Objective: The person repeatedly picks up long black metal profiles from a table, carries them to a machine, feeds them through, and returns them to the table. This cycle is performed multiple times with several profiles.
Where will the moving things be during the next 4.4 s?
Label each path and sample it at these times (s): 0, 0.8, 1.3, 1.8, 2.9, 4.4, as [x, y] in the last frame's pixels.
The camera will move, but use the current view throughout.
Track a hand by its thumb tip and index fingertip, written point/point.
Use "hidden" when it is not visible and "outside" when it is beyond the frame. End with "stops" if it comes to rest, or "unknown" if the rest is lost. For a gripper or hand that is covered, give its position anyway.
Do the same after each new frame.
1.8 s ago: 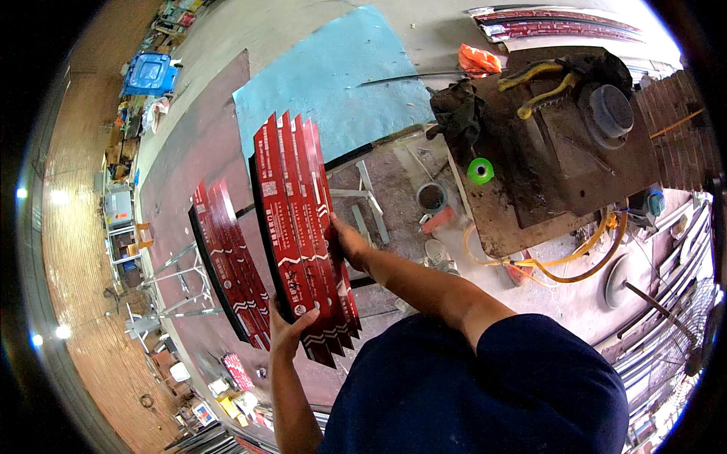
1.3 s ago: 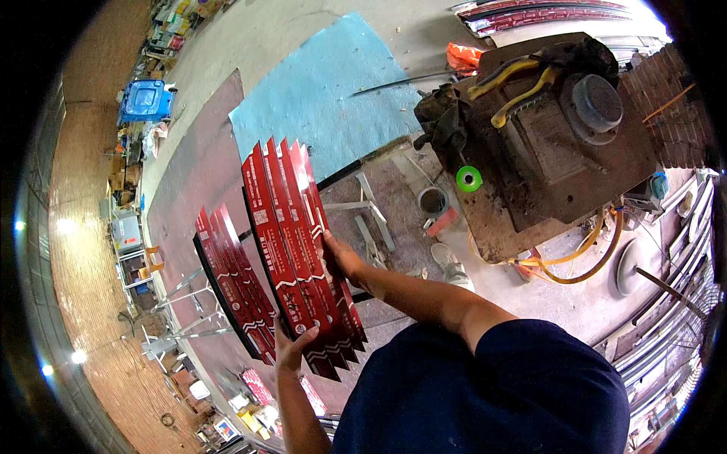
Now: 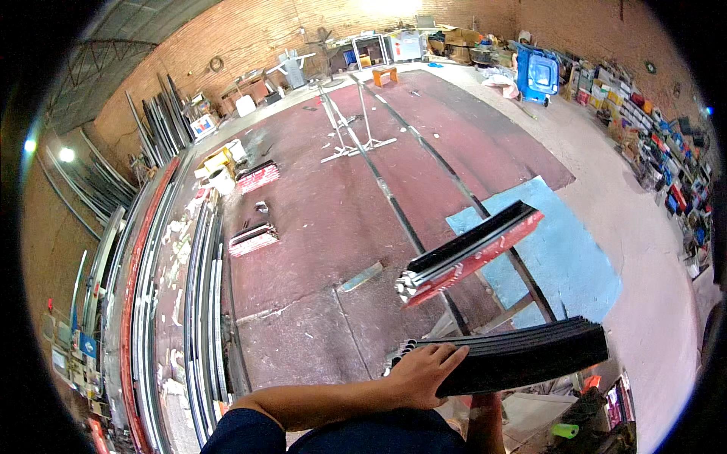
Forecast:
bundle of black metal profiles with red film: [500, 359] [276, 279] [257, 187] [254, 147] [241, 132] [256, 183]
left hand: [449, 396]/[465, 345] [222, 310]/[224, 270] [224, 210]/[224, 186] [233, 160]/[234, 146] [225, 143]/[230, 133] [246, 193]/[247, 197]
right hand: [518, 351]/[503, 338] [355, 301]/[346, 296] [319, 205]/[312, 208] [294, 157]/[289, 162] [253, 147]/[250, 150] [266, 185]/[264, 186]

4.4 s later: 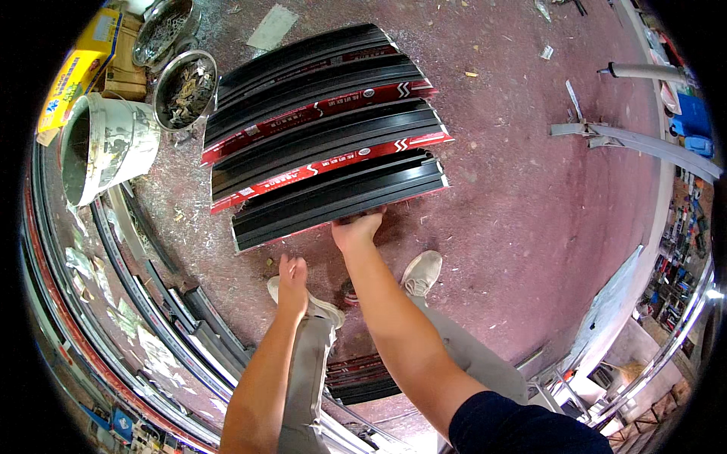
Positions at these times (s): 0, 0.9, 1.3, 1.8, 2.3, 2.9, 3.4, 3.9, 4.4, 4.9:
left hand: [300, 261]/[290, 250] [280, 211]/[290, 210] [292, 224]/[296, 234] [266, 421]/[249, 395] [427, 451]/[411, 418] [641, 319]/[638, 296] [608, 380]/[610, 365] [579, 414]/[580, 405] [541, 436]/[543, 427] outside/[523, 446]
right hand: [380, 196]/[361, 183] [395, 192]/[374, 184] [402, 200]/[379, 202] [463, 429]/[462, 408] [536, 436]/[529, 423] outside outside/[478, 453] outside outside outside

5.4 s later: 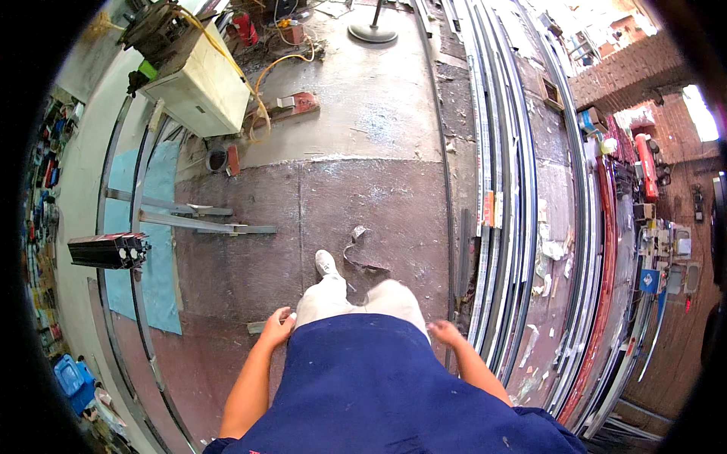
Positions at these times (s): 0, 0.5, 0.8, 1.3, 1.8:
left hand: [293, 316]/[287, 308] [253, 281]/[247, 278] [285, 275]/[277, 277] [203, 174]/[198, 174] [107, 271]/[111, 281]
right hand: [430, 327]/[434, 324] [419, 249]/[421, 249] [427, 207]/[429, 210] [430, 122]/[431, 126] [345, 114]/[348, 117]

